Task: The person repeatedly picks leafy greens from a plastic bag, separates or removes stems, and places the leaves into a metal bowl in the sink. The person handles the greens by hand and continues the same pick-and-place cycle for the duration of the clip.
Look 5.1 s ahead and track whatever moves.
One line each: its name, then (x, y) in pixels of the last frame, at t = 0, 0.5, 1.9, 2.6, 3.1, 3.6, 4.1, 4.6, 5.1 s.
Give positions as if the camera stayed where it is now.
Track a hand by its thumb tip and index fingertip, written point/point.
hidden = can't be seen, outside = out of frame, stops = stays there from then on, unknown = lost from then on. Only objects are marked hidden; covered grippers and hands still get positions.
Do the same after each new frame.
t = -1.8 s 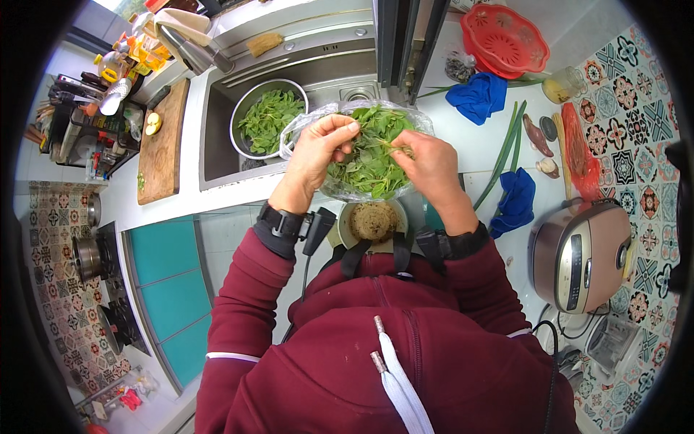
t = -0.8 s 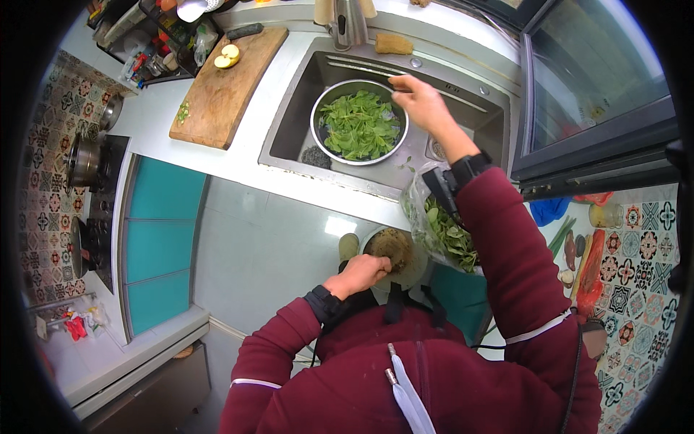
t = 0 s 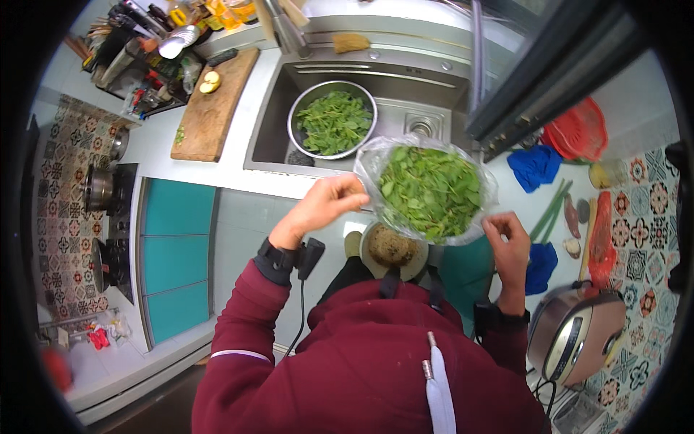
leafy green sprig: hidden (323, 114) (335, 97) (324, 95) (322, 92) (321, 89) hidden hidden hidden
left hand: (365, 202)/(361, 202) (320, 120)/(321, 112) (329, 104)/(331, 100) (319, 94)/(325, 95) (315, 85)/(320, 88) (291, 82)/(296, 81) (335, 223)/(337, 224) (381, 255)/(388, 251) (400, 232)/(400, 226)
right hand: (486, 224)/(489, 223) (464, 230)/(464, 229) (329, 98)/(329, 81) (326, 90)/(329, 80) (326, 91)/(327, 81) (327, 91)/(329, 80) (369, 80)/(364, 73) (474, 214)/(473, 202) (455, 224)/(451, 216)

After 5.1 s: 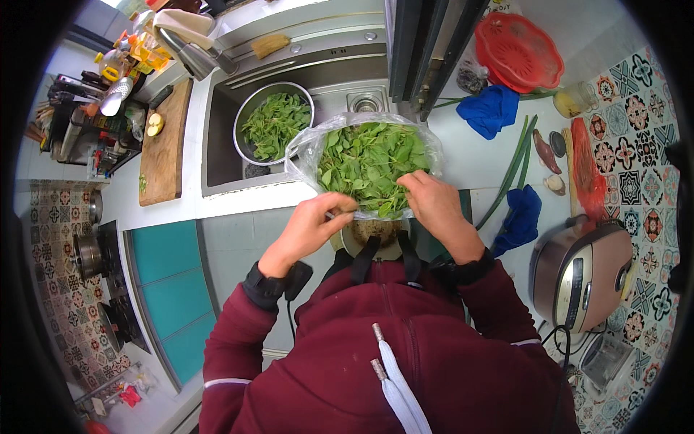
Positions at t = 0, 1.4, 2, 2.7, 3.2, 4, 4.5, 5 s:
bunch of leafy greens: (401, 193) (387, 182) (390, 183) (405, 188) (405, 184) (393, 165) stops
left hand: (352, 218)/(351, 212) (372, 169)/(375, 167) (371, 178)/(367, 186) (284, 151)/(286, 148) (318, 160)/(319, 150) (381, 156)/(381, 154) (377, 153)/(375, 160) (379, 159)/(373, 165)
right hand: (409, 194)/(403, 186) (382, 179)/(383, 167) (378, 190)/(377, 176) (399, 191)/(407, 186) (398, 188)/(408, 184) (388, 165)/(389, 156) (385, 170)/(386, 162) (382, 165)/(381, 156)

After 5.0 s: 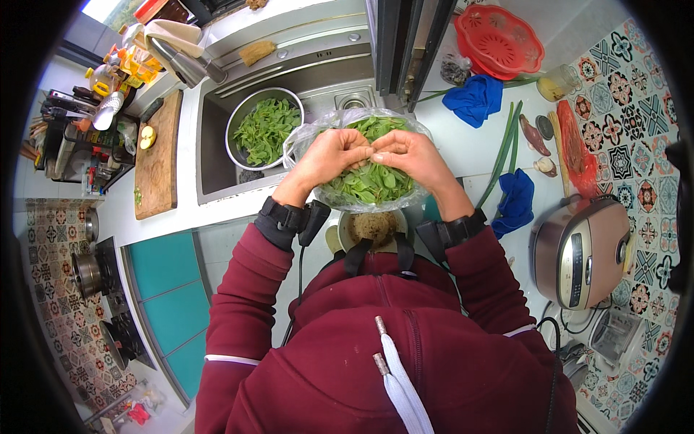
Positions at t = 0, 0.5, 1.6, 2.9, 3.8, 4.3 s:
bunch of leafy greens: (382, 158) (394, 153) (387, 157) (417, 179) (397, 175) (397, 182)
left hand: (371, 152)/(366, 158) (375, 169)/(368, 144) (371, 169)/(368, 145) (359, 141)/(361, 138) (366, 159)/(367, 162) (369, 164)/(368, 159)
right hand: (375, 157)/(373, 149) (388, 138)/(396, 137) (379, 162)/(375, 148) (413, 157)/(405, 156) (377, 169)/(374, 169) (377, 167)/(372, 169)

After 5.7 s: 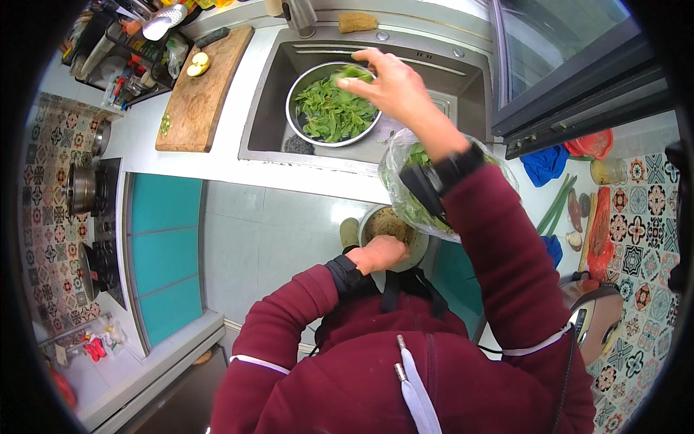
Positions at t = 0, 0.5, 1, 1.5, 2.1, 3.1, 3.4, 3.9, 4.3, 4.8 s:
bunch of leafy greens: hidden hidden hidden hidden hidden hidden (464, 159) (478, 165) (479, 178) (486, 171)
left hand: (400, 259)/(399, 254) (377, 220)/(375, 226) (447, 217)/(454, 215) (436, 205)/(442, 195) (429, 180)/(435, 165) (424, 166)/(429, 153) (440, 160)/(434, 146) (454, 165)/(466, 153) (444, 216)/(461, 212) (452, 164)/(454, 158)
right hand: (349, 72)/(359, 57) (487, 203)/(487, 193) (465, 223)/(467, 216) (476, 201)/(482, 180) (460, 187)/(456, 165) (470, 189)/(477, 170) (473, 194)/(480, 172) (487, 180)/(481, 172) (472, 180)/(464, 171) (484, 184)/(483, 167)

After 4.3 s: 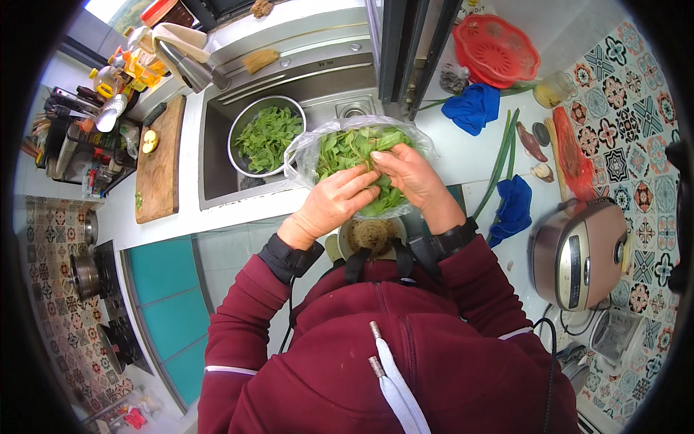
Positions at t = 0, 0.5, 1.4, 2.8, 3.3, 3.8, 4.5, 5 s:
bunch of leafy greens: (382, 150) (382, 140) (378, 149) (381, 148) (374, 149) (379, 147) (415, 143) (403, 156)
left hand: (361, 197)/(375, 187) (340, 148)/(346, 142) (356, 138)/(358, 139) (353, 213)/(354, 212) (363, 155)/(364, 142) (350, 145)/(349, 138) (370, 165)/(370, 155) (378, 160)/(376, 158)
right hand: (376, 154)/(368, 150) (384, 153)/(379, 138) (372, 158)/(373, 139) (383, 146)/(377, 143) (380, 147)/(371, 148) (374, 150)/(376, 153) (433, 115)/(423, 118) (398, 148)/(395, 145)

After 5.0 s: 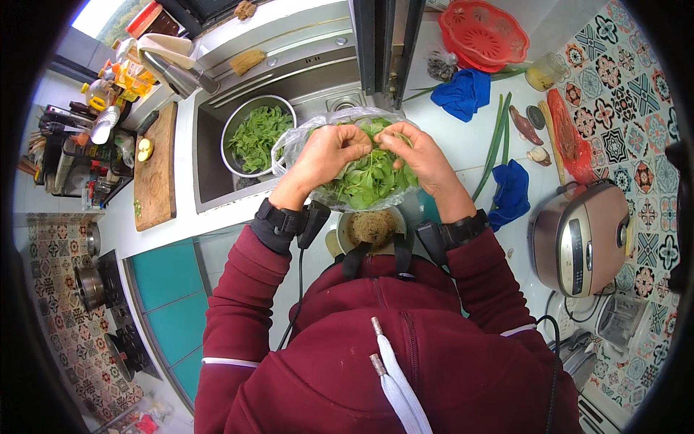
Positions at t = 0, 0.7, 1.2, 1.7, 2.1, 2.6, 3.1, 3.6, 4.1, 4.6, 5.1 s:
bunch of leafy greens: (390, 145) (416, 147) (414, 146) (383, 142) (390, 143) (373, 148) (374, 149) (376, 151) (393, 152) (382, 157) (387, 152)
left hand: (366, 152)/(364, 150) (350, 145)/(341, 148) (365, 148)/(356, 149) (337, 124)/(335, 131) (328, 163)/(333, 156) (341, 161)/(343, 151) (351, 157)/(348, 154) (350, 141)/(351, 143) (350, 165)/(346, 167) (357, 168)/(356, 152) (366, 160)/(363, 156)
right hand: (384, 138)/(381, 135) (396, 144)/(394, 136) (394, 147)/(393, 137) (366, 151)/(368, 137) (375, 148)/(374, 141) (359, 155)/(355, 138) (361, 159)/(361, 138) (365, 160)/(369, 143) (378, 164)/(381, 149) (373, 170)/(372, 156) (375, 167)/(374, 147)

